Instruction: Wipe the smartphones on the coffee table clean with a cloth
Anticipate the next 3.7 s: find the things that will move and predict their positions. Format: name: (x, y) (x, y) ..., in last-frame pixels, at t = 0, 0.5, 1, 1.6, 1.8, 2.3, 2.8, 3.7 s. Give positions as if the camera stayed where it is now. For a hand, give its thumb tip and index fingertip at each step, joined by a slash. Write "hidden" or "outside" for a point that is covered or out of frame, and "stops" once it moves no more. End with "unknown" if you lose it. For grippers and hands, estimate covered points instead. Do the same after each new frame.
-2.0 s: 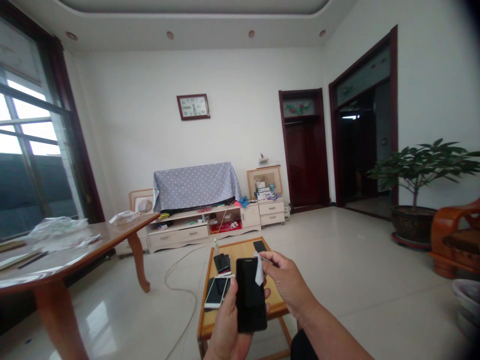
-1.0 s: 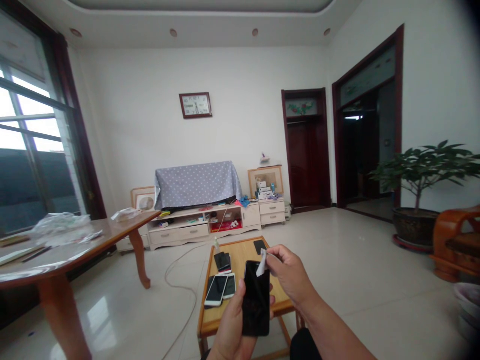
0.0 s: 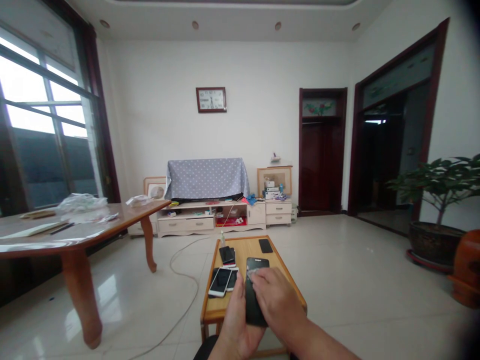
black smartphone: (257, 291) (251, 290) (249, 291) (245, 289) (244, 288) (239, 285) (235, 283) (235, 281)
small white cloth: (253, 273) (246, 267) (245, 263) (236, 284) (246, 261) (244, 265) (243, 278) (240, 288)
left hand: (244, 275)/(256, 272) (234, 274)/(254, 271) (230, 272)/(252, 267) (228, 274)/(250, 271) (226, 273)/(247, 268) (223, 274)/(242, 268) (226, 274)/(241, 267) (216, 274)/(238, 267)
right hand: (259, 286)/(250, 280) (249, 306)/(240, 289) (248, 319)/(237, 285) (242, 331)/(233, 291) (243, 312)/(238, 277) (236, 325)/(235, 281) (233, 338)/(234, 290) outside/(232, 305)

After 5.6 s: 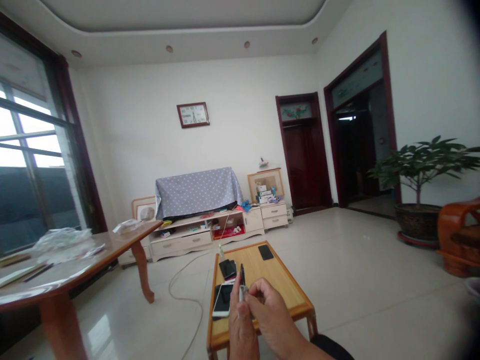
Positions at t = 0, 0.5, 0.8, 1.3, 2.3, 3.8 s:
black smartphone: (242, 285) (247, 288) (254, 297) (260, 303) (255, 303) (252, 305)
small white cloth: (243, 294) (239, 301) (265, 267) (256, 285) (265, 304) (235, 314)
left hand: (241, 302)/(239, 279) (254, 304)/(250, 289) (261, 303)/(255, 286) (270, 304)/(265, 287) (243, 289)/(254, 282) (231, 294)/(254, 290)
right hand: (247, 292)/(252, 297) (249, 286)/(253, 291) (267, 259)/(269, 268) (264, 275)/(258, 275) (264, 293)/(264, 293) outside/(237, 317)

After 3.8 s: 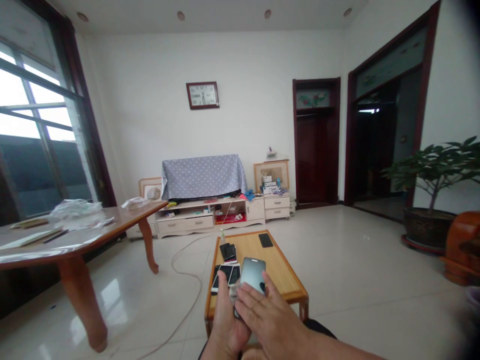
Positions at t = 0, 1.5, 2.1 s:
small white cloth: (235, 292) (240, 300) (248, 271)
left hand: (231, 274)/(253, 273) (226, 272)/(243, 266) (237, 275)/(247, 268)
right hand: (245, 354)/(236, 295) (240, 351)/(236, 313) (250, 306)/(244, 280)

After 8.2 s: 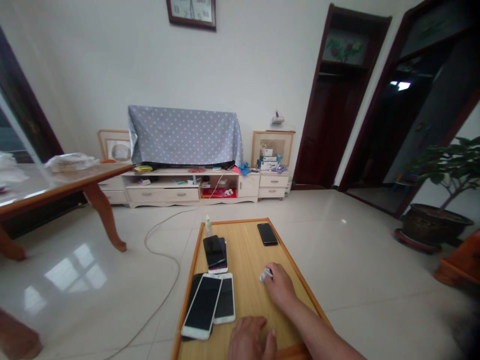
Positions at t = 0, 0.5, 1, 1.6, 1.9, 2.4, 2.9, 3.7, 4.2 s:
small white cloth: (265, 274) (253, 308) (253, 323) (257, 322) (259, 316) (262, 333) (264, 338) (275, 335) (263, 332)
large white smartphone: (203, 305) (203, 305) (204, 305) (196, 290) (205, 291) (251, 299) (243, 301) (251, 328) (251, 324)
right hand: (268, 276)/(265, 270) (256, 309)/(251, 307) (255, 320)/(249, 319) (260, 321)/(253, 318) (261, 314)/(255, 313) (263, 302)/(255, 313) (257, 304)/(250, 310) (275, 311)/(272, 315) (265, 340)/(261, 343)

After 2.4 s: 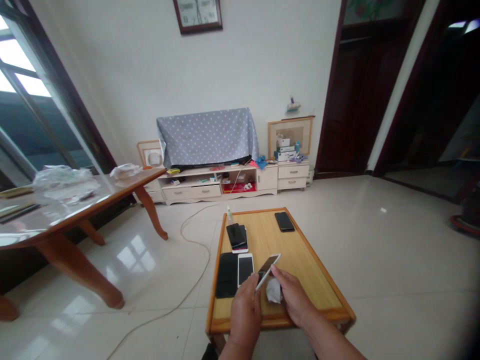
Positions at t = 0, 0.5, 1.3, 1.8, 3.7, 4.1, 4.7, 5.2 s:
small white cloth: (274, 290) (276, 294) (285, 293) (275, 291) (263, 289) (263, 297) (286, 276) (303, 265)
large white smartphone: (267, 271) (261, 271) (268, 292) (268, 289) (273, 283) (270, 283) (274, 288) (289, 288)
left hand: (256, 292)/(259, 276) (252, 285)/(239, 269) (260, 290)/(262, 284) (259, 288)/(268, 283) (258, 285)/(269, 282) (258, 285)/(272, 290) (267, 288)/(272, 282) (289, 294)/(290, 286)
right hand: (274, 269)/(268, 278) (269, 270)/(265, 275) (284, 276)/(283, 280) (277, 295)/(273, 298) (267, 305)/(256, 285) (267, 322)/(257, 300) (288, 280)/(284, 279) (301, 258)/(295, 256)

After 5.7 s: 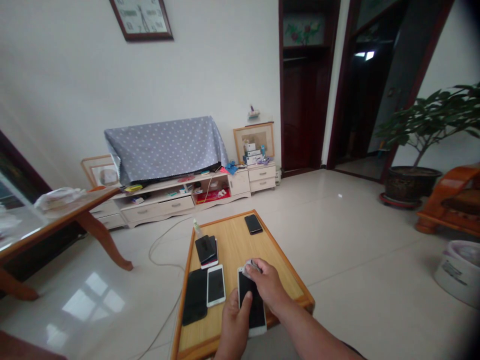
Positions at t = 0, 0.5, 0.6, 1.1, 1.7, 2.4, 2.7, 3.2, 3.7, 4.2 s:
small white cloth: (251, 269) (249, 270) (251, 268) (251, 269) (263, 276) (262, 276) (259, 279) (253, 292) (241, 290) (256, 283)
left hand: (253, 294)/(253, 291) (255, 296)/(255, 297) (255, 297)/(256, 299) (248, 295)/(250, 292) (245, 285)/(244, 290) (250, 283)/(246, 280) (246, 284)/(245, 283) (250, 287)/(252, 288) (235, 288)/(233, 290) (249, 291)/(256, 291)
right hand: (248, 265)/(247, 265) (245, 269)/(246, 271) (247, 266)/(248, 274) (248, 265)/(246, 264) (259, 275)/(257, 274) (259, 279)/(256, 282) (257, 283)/(254, 285) (249, 296)/(245, 284) (252, 288)/(247, 285) (254, 287)/(255, 291)

